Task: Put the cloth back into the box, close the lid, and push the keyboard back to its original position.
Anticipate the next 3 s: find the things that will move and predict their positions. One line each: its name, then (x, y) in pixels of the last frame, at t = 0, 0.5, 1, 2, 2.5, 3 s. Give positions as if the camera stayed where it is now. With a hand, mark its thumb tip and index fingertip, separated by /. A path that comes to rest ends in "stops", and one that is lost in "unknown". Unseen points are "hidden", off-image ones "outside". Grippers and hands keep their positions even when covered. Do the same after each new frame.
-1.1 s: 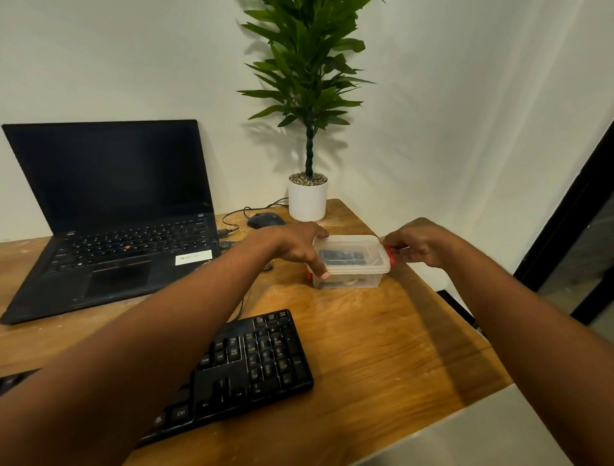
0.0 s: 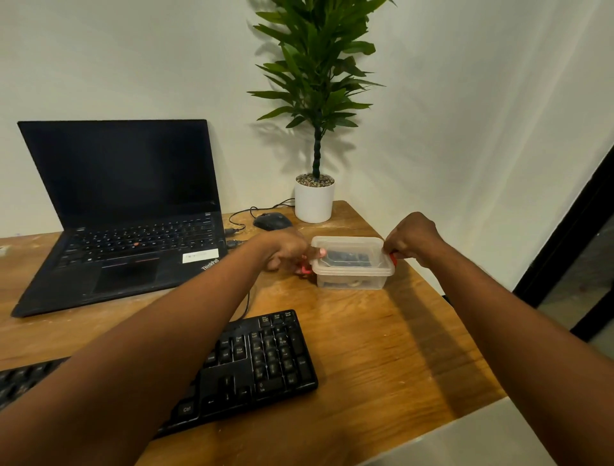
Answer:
black external keyboard: (158, 380) (158, 380) (158, 380) (187, 350) (178, 341) (173, 327)
left hand: (323, 256)/(316, 256) (320, 254)/(315, 232) (269, 249)/(261, 229) outside outside (9, 334)/outside
right hand: (381, 252)/(392, 247) (378, 253)/(391, 245) (346, 240)/(356, 225) (239, 321)/(281, 285) (240, 302)/(277, 286) (233, 284)/(264, 276)

